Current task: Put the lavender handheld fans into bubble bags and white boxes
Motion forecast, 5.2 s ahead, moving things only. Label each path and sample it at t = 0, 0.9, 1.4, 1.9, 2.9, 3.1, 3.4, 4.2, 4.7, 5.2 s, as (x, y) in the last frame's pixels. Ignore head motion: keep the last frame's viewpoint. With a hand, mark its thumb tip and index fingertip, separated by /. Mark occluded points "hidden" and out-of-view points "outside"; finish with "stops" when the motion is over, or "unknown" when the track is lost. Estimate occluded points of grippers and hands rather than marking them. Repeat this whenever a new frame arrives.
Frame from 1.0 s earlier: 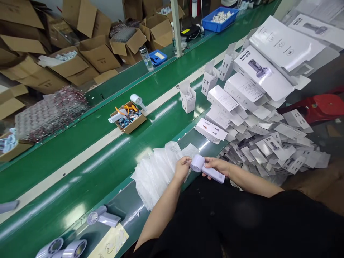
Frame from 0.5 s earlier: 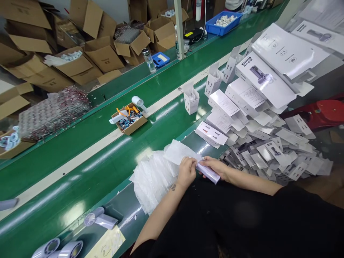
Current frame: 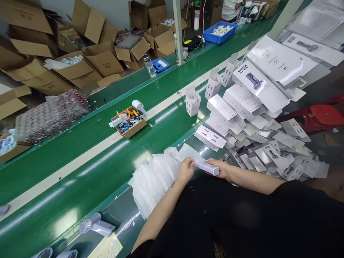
lavender handheld fan: (204, 166) (193, 160) (195, 153) (206, 147) hidden hidden hidden hidden hidden hidden
lavender handheld fan: (97, 226) (97, 226) (97, 226) (97, 226) (88, 235) (88, 235) (119, 194) (203, 175) (202, 160) (201, 158)
clear bubble bag: (190, 156) (191, 160) (190, 153) (205, 146) hidden hidden hidden hidden hidden hidden
clear bubble bag: hidden hidden hidden hidden hidden hidden hidden (184, 159) (183, 148) (190, 149)
white fan box: (210, 138) (210, 138) (205, 146) (205, 145) (185, 108) (189, 102) stops
left hand: (195, 164)/(196, 165) (181, 157)/(180, 156) (182, 152)/(180, 149) (206, 151)/(206, 148) (102, 232)/(103, 236) (96, 230)/(97, 236) (124, 201)/(131, 199) (187, 166)/(186, 166) (188, 157)/(189, 159) (196, 157)/(196, 159)
right hand: (202, 161)/(206, 163) (224, 146)/(227, 147) (204, 140)/(204, 140) (207, 146)/(207, 145) (172, 99)/(176, 104) unknown

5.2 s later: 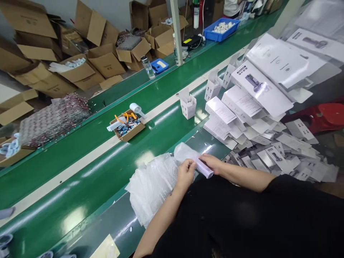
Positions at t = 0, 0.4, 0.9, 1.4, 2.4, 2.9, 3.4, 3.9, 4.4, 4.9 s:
lavender handheld fan: (199, 164) (202, 173) (196, 175) (173, 171) (191, 154) hidden hidden hidden hidden hidden
lavender handheld fan: hidden hidden hidden hidden (115, 230) (115, 230) (116, 217) (186, 162) (203, 194) (200, 189)
clear bubble bag: (187, 154) (198, 170) (189, 167) (168, 162) (188, 149) hidden hidden hidden hidden hidden
white fan box: hidden (222, 131) (218, 129) (201, 147) (187, 147) (180, 129) (184, 107) stops
left hand: (193, 163)/(193, 165) (198, 172)/(190, 157) (183, 165)/(180, 163) (159, 166)/(154, 162) (194, 153)/(191, 147) (171, 169)/(171, 165) (128, 215)/(130, 222) (190, 176)/(190, 176) (190, 176)/(192, 177) (186, 183)/(188, 185)
right hand: (198, 158)/(201, 159) (203, 161)/(202, 162) (222, 125)/(227, 124) (201, 156)/(205, 154) (192, 161)/(192, 146) (184, 139)/(183, 123) (181, 120)/(180, 109) (190, 154)/(190, 155) (206, 187)/(200, 179) (198, 181)/(198, 179)

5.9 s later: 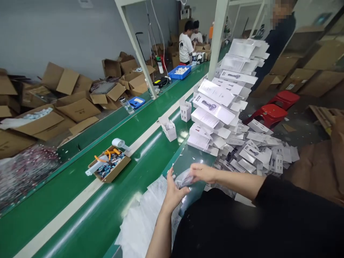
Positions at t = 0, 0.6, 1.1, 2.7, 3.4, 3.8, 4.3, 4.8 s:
lavender handheld fan: (184, 179) (186, 183) (155, 184) hidden hidden hidden hidden hidden
lavender handheld fan: outside outside outside outside (164, 190) (192, 205) (193, 200) (192, 195)
clear bubble bag: (183, 180) (181, 182) (155, 181) hidden hidden hidden hidden hidden
clear bubble bag: hidden hidden hidden (167, 196) (162, 195) (171, 186) (168, 181) (185, 194)
white fan box: (216, 92) (219, 93) (180, 154) (165, 135) (171, 126) stops
right hand: (188, 174)/(192, 177) (224, 97)/(228, 94) (184, 170)/(183, 160) (168, 137)/(165, 129) (166, 186)/(166, 187) (196, 204)/(186, 192) (189, 195)/(188, 189) unknown

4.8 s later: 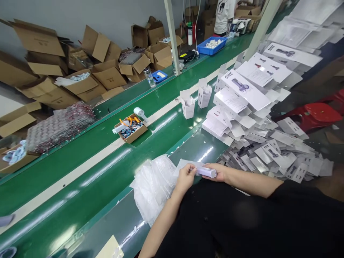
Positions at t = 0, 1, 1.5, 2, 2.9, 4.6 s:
lavender handheld fan: (197, 168) (202, 156) (158, 157) (186, 143) (187, 130) hidden
clear bubble bag: (190, 168) (191, 157) (155, 154) (181, 143) (177, 135) hidden
white fan box: (245, 89) (242, 89) (195, 134) (191, 135) (185, 139) (188, 104)
left hand: (195, 169)/(196, 169) (185, 155)/(182, 153) (148, 159)/(143, 158) (172, 145)/(172, 143) (168, 133)/(166, 135) (133, 206)/(138, 211)

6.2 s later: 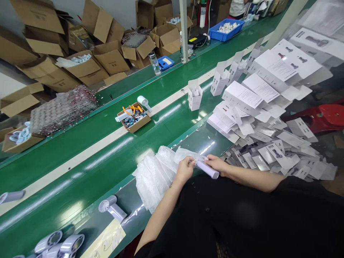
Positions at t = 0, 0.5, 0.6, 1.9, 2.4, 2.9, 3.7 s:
lavender handheld fan: (204, 167) (202, 162) (204, 162) (190, 142) (187, 138) hidden hidden
lavender handheld fan: (112, 209) (112, 209) (112, 209) (112, 209) (112, 209) (108, 209) (178, 157)
clear bubble bag: (188, 157) (201, 161) (205, 162) (189, 141) (186, 138) hidden hidden
white fan box: hidden hidden hidden (189, 144) (187, 140) (185, 106) (195, 97)
left hand: (193, 163)/(194, 164) (205, 170)/(201, 154) (204, 164)/(202, 158) (189, 145)/(187, 142) (196, 151)/(194, 141) (121, 203)/(121, 205) (174, 170)/(175, 169)
right hand: (202, 161)/(207, 161) (209, 158)/(212, 159) (218, 145)/(220, 146) (191, 154)/(190, 141) (194, 142)/(189, 135) (189, 107)/(185, 99) (176, 152)/(175, 154)

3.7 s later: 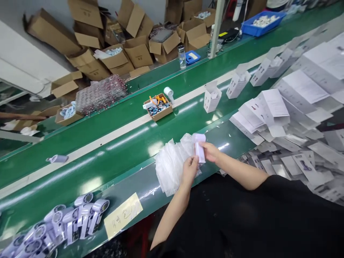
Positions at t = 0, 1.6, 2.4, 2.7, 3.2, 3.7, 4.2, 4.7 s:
lavender handheld fan: (199, 147) hidden (238, 143) (212, 136) (214, 131) (224, 131) hidden hidden
clear bubble bag: (189, 147) (224, 156) (215, 147) (192, 141) (194, 135) (208, 136) hidden hidden
white fan box: hidden (270, 117) (261, 117) (251, 114) (213, 132) (217, 133) (209, 101) (209, 100)
left hand: (196, 158)/(196, 158) (233, 157)/(227, 158) (223, 143)/(217, 142) (196, 137)/(191, 137) (199, 134)/(195, 136) (222, 141)/(219, 133) (185, 149)/(182, 147) (150, 194)/(145, 200)

